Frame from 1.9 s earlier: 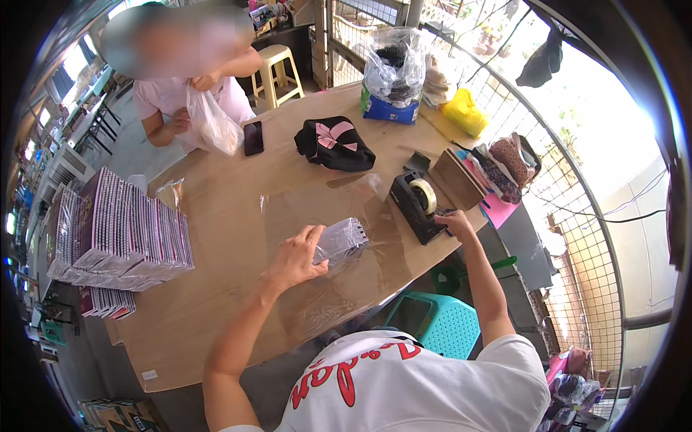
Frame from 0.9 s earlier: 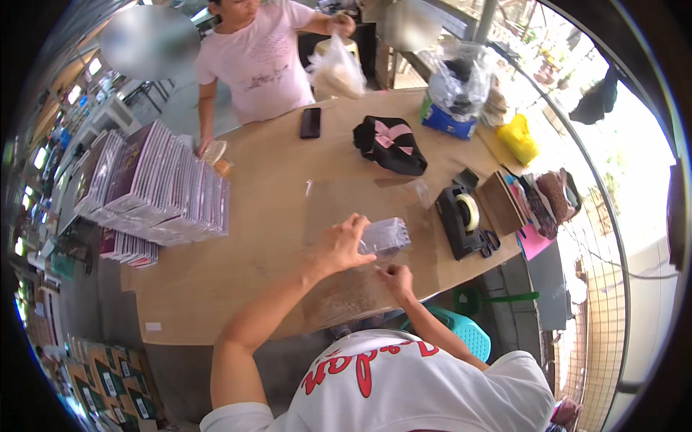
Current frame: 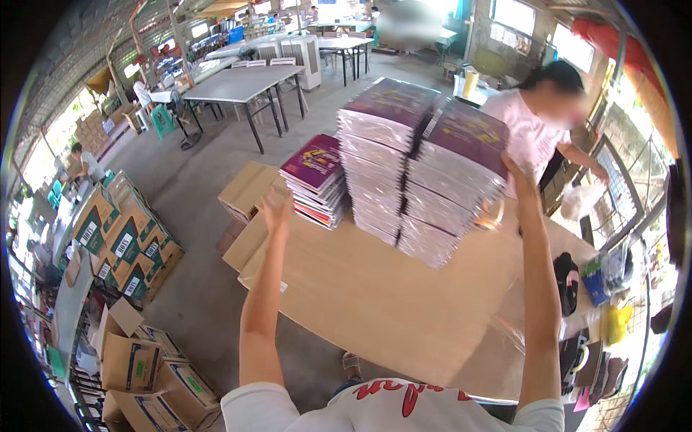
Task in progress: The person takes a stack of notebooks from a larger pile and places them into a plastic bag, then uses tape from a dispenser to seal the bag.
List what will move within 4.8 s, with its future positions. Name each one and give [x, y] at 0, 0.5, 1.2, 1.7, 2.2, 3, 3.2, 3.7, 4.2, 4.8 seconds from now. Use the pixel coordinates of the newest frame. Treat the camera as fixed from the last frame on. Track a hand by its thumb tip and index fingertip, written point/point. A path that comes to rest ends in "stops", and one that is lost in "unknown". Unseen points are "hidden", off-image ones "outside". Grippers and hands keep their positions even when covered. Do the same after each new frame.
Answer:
stack of spiral notebooks with dark blue back cover: [314, 167] [327, 168] [295, 188] [470, 353] [548, 349] [537, 357] [547, 352] [525, 349] stops
left hand: [295, 189]/[272, 188] [313, 154]/[300, 164] [288, 192]/[293, 191] [415, 339]/[428, 317] [534, 364]/[534, 327] [519, 366]/[523, 334] [529, 363]/[521, 335] [509, 358]/[504, 359] [500, 383]/[497, 378] [494, 382]/[494, 379]
right hand: [515, 167]/[526, 152] [327, 173]/[329, 192] [332, 249]/[350, 206] [472, 375]/[489, 344] [538, 365]/[557, 341] [532, 373]/[540, 354] [553, 364]/[552, 352] [525, 326]/[527, 328] [534, 326]/[541, 321] [505, 395]/[511, 391]

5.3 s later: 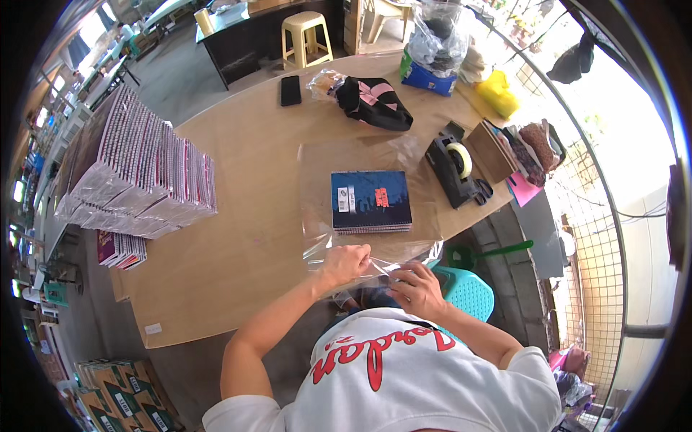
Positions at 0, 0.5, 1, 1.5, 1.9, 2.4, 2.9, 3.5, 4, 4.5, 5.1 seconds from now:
clear plastic wrapping sheet: [370, 211] [369, 204] [370, 193] [362, 195] [367, 199] [364, 195] [370, 209] [368, 207] [370, 202] [369, 206] [370, 208]
left hand: [368, 260]/[363, 258] [366, 256]/[364, 253] [396, 245]/[393, 218] [399, 242]/[393, 212] [399, 253]/[394, 221] [387, 214]/[369, 205] [358, 195]/[366, 200] [353, 196]/[366, 199] [361, 196]/[363, 198] [393, 251]/[386, 222] [388, 241]/[375, 211]
right hand: [390, 298]/[384, 280] [416, 252]/[411, 236] [433, 184]/[435, 185] [351, 175]/[364, 176] [363, 153]/[366, 152] [380, 162]/[375, 158] [430, 184]/[428, 177] [375, 175]/[366, 167] [375, 195]/[366, 185] [380, 208]/[370, 200] [373, 222]/[370, 217]

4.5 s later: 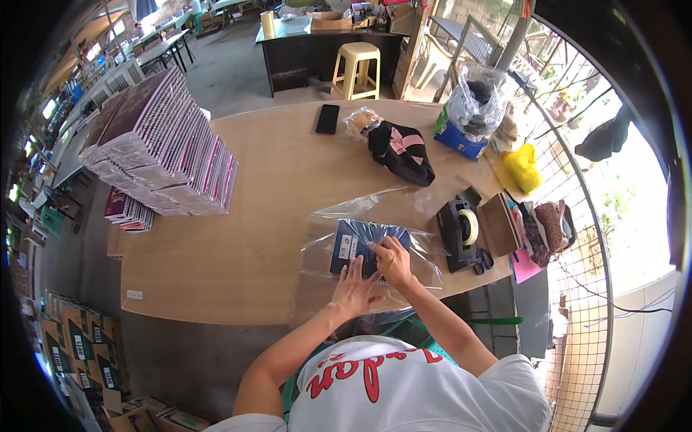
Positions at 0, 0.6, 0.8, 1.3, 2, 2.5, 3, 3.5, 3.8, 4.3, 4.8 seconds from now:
stack of spiral notebooks with dark blue back cover: [369, 251] [371, 251] [374, 250] [374, 253] [373, 255] [372, 255] [375, 262] [389, 249] stops
clear plastic wrapping sheet: [370, 251] [371, 252] [373, 251] [375, 255] [372, 256] [374, 256] [369, 259] [388, 255] stops
left hand: [380, 298]/[381, 270] [379, 288]/[374, 256] [353, 293]/[360, 269] [346, 282]/[357, 260] [346, 281]/[357, 260] [330, 265]/[334, 244] [363, 280]/[354, 269] [375, 273]/[338, 248] [377, 270]/[363, 252] [363, 296]/[387, 259] [358, 299]/[392, 264]
right hand: [379, 255]/[371, 246] [369, 267]/[367, 261] [371, 279]/[369, 256] [469, 256]/[470, 257] [426, 272]/[431, 260] [375, 283]/[397, 241] [375, 253]/[383, 218] [399, 272]/[427, 231] [418, 247]/[426, 239] [439, 248]/[436, 245] [393, 251]/[386, 233]

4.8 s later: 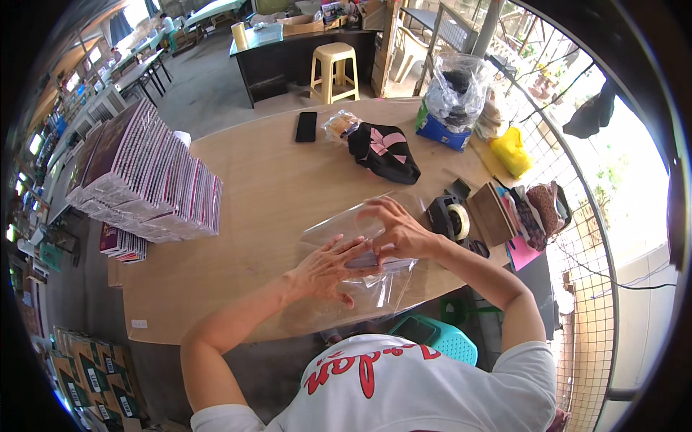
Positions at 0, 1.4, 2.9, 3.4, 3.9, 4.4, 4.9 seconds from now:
left hand: [352, 308]/[382, 271] [354, 299]/[379, 261] [365, 289]/[338, 248] [372, 261]/[363, 253] [365, 254]/[363, 251] [368, 260]/[369, 240] [376, 270]/[378, 235]
right hand: [381, 257]/[371, 241] [446, 268]/[446, 262] [412, 268]/[421, 247] [394, 250]/[402, 244] [395, 248]/[394, 234] [386, 280]/[383, 275] [460, 252]/[467, 246]

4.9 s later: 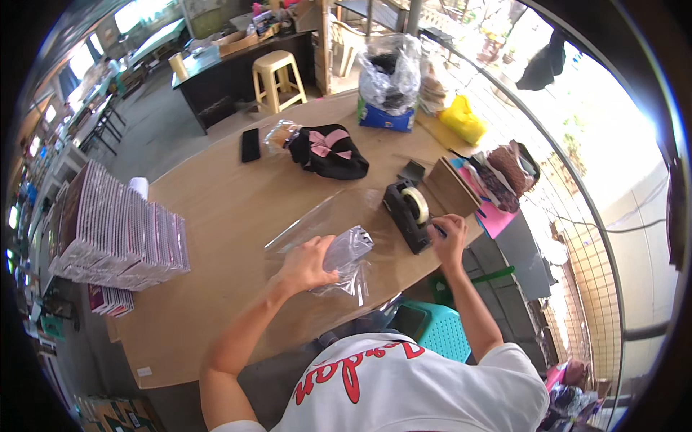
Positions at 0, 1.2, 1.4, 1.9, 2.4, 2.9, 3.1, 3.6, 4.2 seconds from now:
stack of spiral notebooks with dark blue back cover: [342, 251] [349, 244] [367, 247] [328, 262] [333, 254] [319, 258] [319, 255] [317, 269] [323, 266]
clear plastic wrapping sheet: [344, 257] [350, 254] [368, 244] [326, 270] [333, 255] [320, 260] [320, 259] [318, 271] [326, 269]
left hand: [338, 273]/[334, 238] [362, 262]/[342, 228] [335, 276]/[293, 239] [307, 278]/[295, 254] [332, 282]/[289, 249] [333, 280]/[309, 267] [328, 292]/[324, 282] [334, 291]/[293, 273] [331, 315]/[314, 283]
right hand: [427, 236]/[432, 228] [340, 294]/[337, 308] [383, 272]/[367, 259] [366, 275]/[350, 240] [357, 280]/[355, 237] [359, 281]/[340, 259] [344, 271]/[339, 260] [333, 285]/[335, 276] [372, 257]/[347, 245]

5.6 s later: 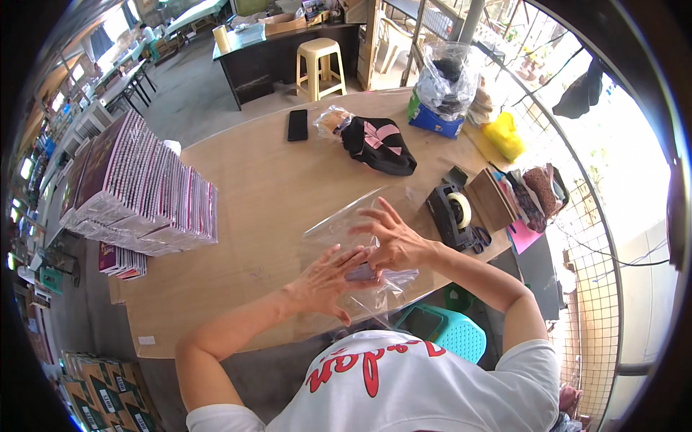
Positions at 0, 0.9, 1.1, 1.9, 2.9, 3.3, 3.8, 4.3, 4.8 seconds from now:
stack of spiral notebooks with dark blue back cover: [362, 267] [377, 263] [378, 264] [377, 257] [370, 260] [372, 252] stops
clear plastic wrapping sheet: [371, 272] [377, 272] [379, 271] [376, 263] [374, 265] [374, 259] stops
left hand: [347, 324]/[383, 284] [362, 315]/[374, 276] [370, 315]/[377, 274] [362, 313]/[372, 271] [367, 290]/[374, 270] [368, 279]/[371, 274] [369, 283]/[372, 273] [365, 277]/[371, 270] [367, 276]/[377, 268]
right hand: [380, 273]/[370, 258] [369, 257]/[374, 190] [368, 252]/[370, 186] [469, 245]/[469, 252] [379, 268]/[376, 271] [383, 284]/[374, 281] [380, 269]/[373, 273] [379, 266]/[370, 269] [388, 282]/[378, 276]

